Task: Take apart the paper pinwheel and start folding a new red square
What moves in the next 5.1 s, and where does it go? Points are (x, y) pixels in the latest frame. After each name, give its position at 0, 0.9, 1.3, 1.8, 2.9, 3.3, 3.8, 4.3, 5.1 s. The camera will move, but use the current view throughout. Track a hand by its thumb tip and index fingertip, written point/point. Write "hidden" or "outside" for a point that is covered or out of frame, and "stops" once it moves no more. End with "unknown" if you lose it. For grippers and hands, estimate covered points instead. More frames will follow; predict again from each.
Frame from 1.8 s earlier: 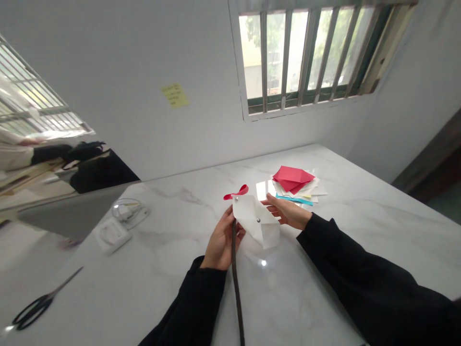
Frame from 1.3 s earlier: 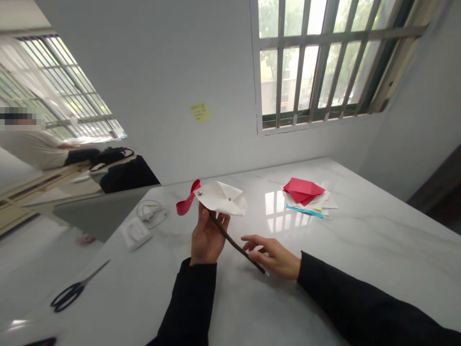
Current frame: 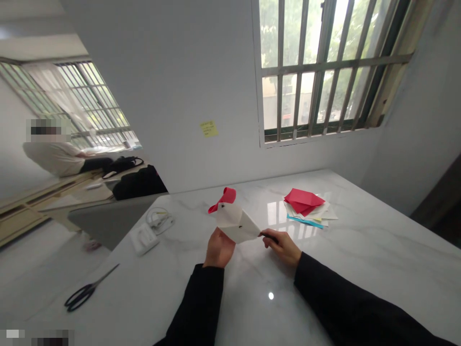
red folded paper: (224, 199) (229, 210) (207, 210) (197, 212) (200, 212) (199, 214) (200, 221) (198, 220) (211, 219)
white folded paper: (237, 223) (225, 245) (227, 234) (236, 224) (235, 222) (240, 220) (243, 221) (242, 225) (248, 235)
brown stick: (262, 235) (245, 233) (252, 230) (257, 224) (258, 225) (260, 232) (260, 242) (258, 256) (263, 278)
small metal pin: (223, 206) hidden hidden (229, 202) (230, 198) (229, 199) (227, 202) (228, 204) (239, 207)
small metal pin: (240, 227) (228, 248) (229, 238) (237, 225) (236, 222) (240, 218) (243, 219) (242, 223) (247, 230)
small metal pin: hidden hidden hidden (200, 212) (204, 211) (206, 212) (206, 218) (205, 217) (216, 219)
left hand: (227, 220)/(228, 215) (203, 214)/(230, 212) (197, 214)/(210, 207) (215, 218)/(211, 212) (222, 216)/(219, 214) (226, 218)/(221, 216) (227, 218)/(223, 217) (227, 217)/(226, 216) (238, 221)/(238, 219)
right hand: (265, 239)/(258, 239) (266, 244)/(263, 244) (265, 237)/(266, 243) (268, 233)/(266, 240) (267, 232)/(263, 240) (264, 238)/(260, 240) (259, 247)/(261, 243) (252, 259)/(258, 254) (266, 258)/(263, 256)

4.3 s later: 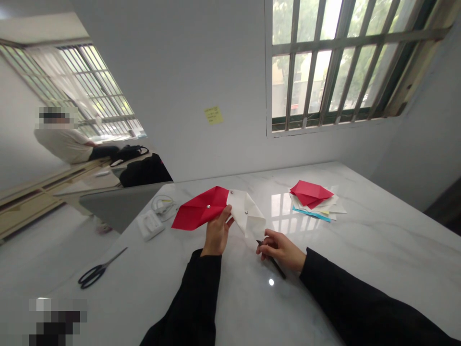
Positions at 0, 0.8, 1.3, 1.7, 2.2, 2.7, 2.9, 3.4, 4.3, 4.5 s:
red folded paper: (202, 208) (215, 208) (250, 214) (252, 215) (252, 215) (252, 215) (253, 215) (252, 217) (219, 206) (222, 206)
white folded paper: (246, 214) (252, 225) (282, 249) (284, 252) (285, 252) (285, 252) (285, 252) (289, 249) (259, 231) (259, 235)
brown stick: (262, 246) (267, 267) (282, 295) (283, 297) (282, 297) (282, 297) (281, 295) (278, 289) (255, 272) (257, 276)
small metal pin: (232, 193) (244, 197) (279, 211) (282, 213) hidden hidden hidden hidden (251, 200) (252, 202)
small metal pin: (246, 212) (252, 220) (282, 243) (284, 246) (285, 245) (286, 245) (285, 246) (289, 245) (258, 226) (258, 229)
small metal pin: (209, 206) (220, 208) (254, 215) (255, 216) (255, 215) (256, 216) (256, 216) (256, 218) (224, 205) (226, 206)
left hand: (232, 206)/(230, 205) (242, 210)/(242, 209) (277, 226)/(276, 218) (278, 228)/(276, 219) (278, 228)/(276, 220) (278, 229)/(275, 220) (278, 229)/(275, 220) (277, 229)/(274, 227) (250, 214)/(246, 208) (252, 214)/(250, 205)
right hand: (257, 248)/(262, 244) (270, 248)/(267, 246) (281, 208)/(278, 211) (280, 213)/(278, 212) (280, 214)/(278, 213) (280, 214)/(277, 214) (280, 215)/(278, 214) (280, 214)/(278, 213) (268, 234)/(268, 237) (267, 238)/(269, 242)

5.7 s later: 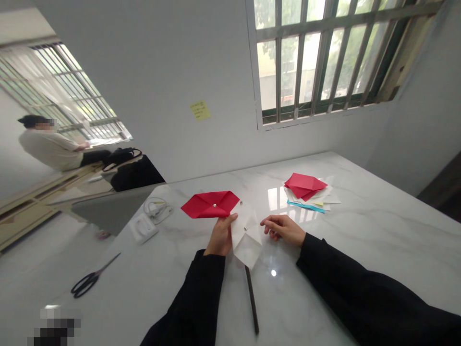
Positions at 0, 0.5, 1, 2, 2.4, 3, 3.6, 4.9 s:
red folded paper: (210, 204) (232, 208) (238, 214) (241, 213) (242, 216) (245, 215) (248, 204) (253, 195)
white folded paper: (246, 235) (263, 250) (269, 252) (279, 259) (282, 262) (283, 261) (277, 252) (281, 259)
brown stick: (249, 276) (254, 293) (254, 286) (251, 279) (252, 280) (247, 283) (241, 269) (241, 269)
small metal pin: (241, 203) (262, 213) (266, 217) (267, 221) (268, 223) (269, 223) hidden hidden
small metal pin: (246, 229) (263, 243) (269, 247) (277, 250) (280, 251) (282, 252) (277, 245) (279, 252)
small metal pin: (215, 205) (236, 208) (244, 215) (245, 215) (248, 217) (249, 217) (250, 200) hidden
left hand: (239, 213)/(237, 205) (262, 224)/(261, 215) (261, 235)/(261, 228) (270, 228)/(269, 222) (270, 227)/(270, 225) (269, 226)/(268, 223) (256, 224)/(249, 211) (267, 231)/(266, 224)
right hand: (263, 221)/(261, 227) (272, 209)/(269, 216) (267, 218)/(265, 217) (265, 225)/(266, 220) (265, 226)/(266, 222) (267, 226)/(269, 224) (270, 220)/(269, 212) (269, 222)/(268, 222)

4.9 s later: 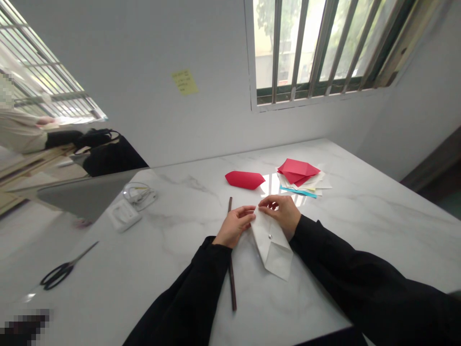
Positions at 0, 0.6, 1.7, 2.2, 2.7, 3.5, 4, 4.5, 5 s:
white folded paper: (272, 243) (271, 242) (275, 229) (273, 228) (274, 223) (274, 223) (273, 222) (273, 222) (271, 218)
small metal pin: (270, 236) (265, 229) (261, 218) (258, 214) (258, 210) (259, 211) (260, 213) stops
left hand: (258, 217)/(257, 210) (255, 219)/(259, 217) (260, 218)/(259, 222) (257, 215)/(255, 221) (257, 211)/(257, 216) (258, 212)/(257, 217) (258, 211)/(256, 217) (258, 211)/(257, 217) (260, 213)/(260, 219)
right hand: (260, 207)/(259, 208) (262, 222)/(261, 218) (267, 217)/(261, 217) (265, 220)/(262, 217) (260, 213)/(259, 213) (260, 215)/(259, 213) (260, 219)/(258, 213) (261, 217)/(259, 211) (262, 215)/(259, 215)

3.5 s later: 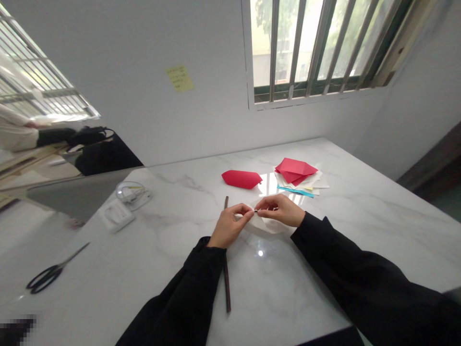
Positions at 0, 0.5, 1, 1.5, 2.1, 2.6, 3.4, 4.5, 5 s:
red folded paper: (241, 179) (241, 179) (241, 179) (241, 179) (241, 179) (241, 179) (232, 176) (249, 222) (252, 220)
white folded paper: (271, 223) (269, 222) (269, 222) (268, 218) (262, 213) (273, 234) stops
small metal pin: (256, 210) (257, 213) (258, 213) (257, 215) (258, 218) (280, 187) hidden hidden hidden
left hand: (254, 211)/(253, 217) (255, 211)/(253, 217) (255, 211)/(254, 217) (257, 213)/(257, 218) (258, 215)/(260, 218) (273, 233)/(272, 231) (231, 196)/(228, 194) (247, 201)/(252, 204) (252, 204)/(257, 206)
right hand: (257, 214)/(256, 212) (257, 219)/(255, 213) (258, 217)/(255, 210) (259, 215)/(256, 215) (257, 219)/(258, 218) (281, 188)/(282, 190) (250, 181)/(250, 182) (249, 218)/(247, 215) (252, 218)/(251, 216)

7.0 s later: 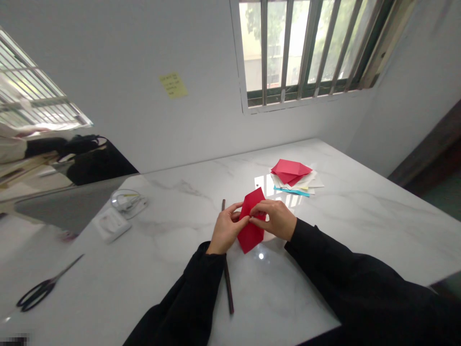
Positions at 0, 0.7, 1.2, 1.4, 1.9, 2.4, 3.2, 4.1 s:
red folded paper: (252, 221) (255, 218) (252, 213) (246, 205) (236, 202) (244, 200) (243, 192) (258, 209)
white folded paper: (271, 235) (271, 235) (271, 235) (271, 235) (271, 235) (273, 244) (246, 215) (242, 202)
small metal pin: (250, 217) (253, 214) (261, 199) (273, 186) hidden hidden hidden hidden
left hand: (255, 216)/(250, 204) (254, 213)/(252, 206) (247, 208)/(241, 204) (237, 202)/(235, 202) (229, 201)/(217, 195) (235, 208)/(218, 194) (238, 209)/(243, 209) (241, 211)/(238, 204)
right hand: (252, 218)/(252, 217) (257, 214)/(255, 214) (261, 199)/(261, 199) (274, 189)/(273, 188) (268, 203)/(268, 198) (268, 215)/(266, 213) (256, 200)/(253, 195) (255, 200)/(251, 200)

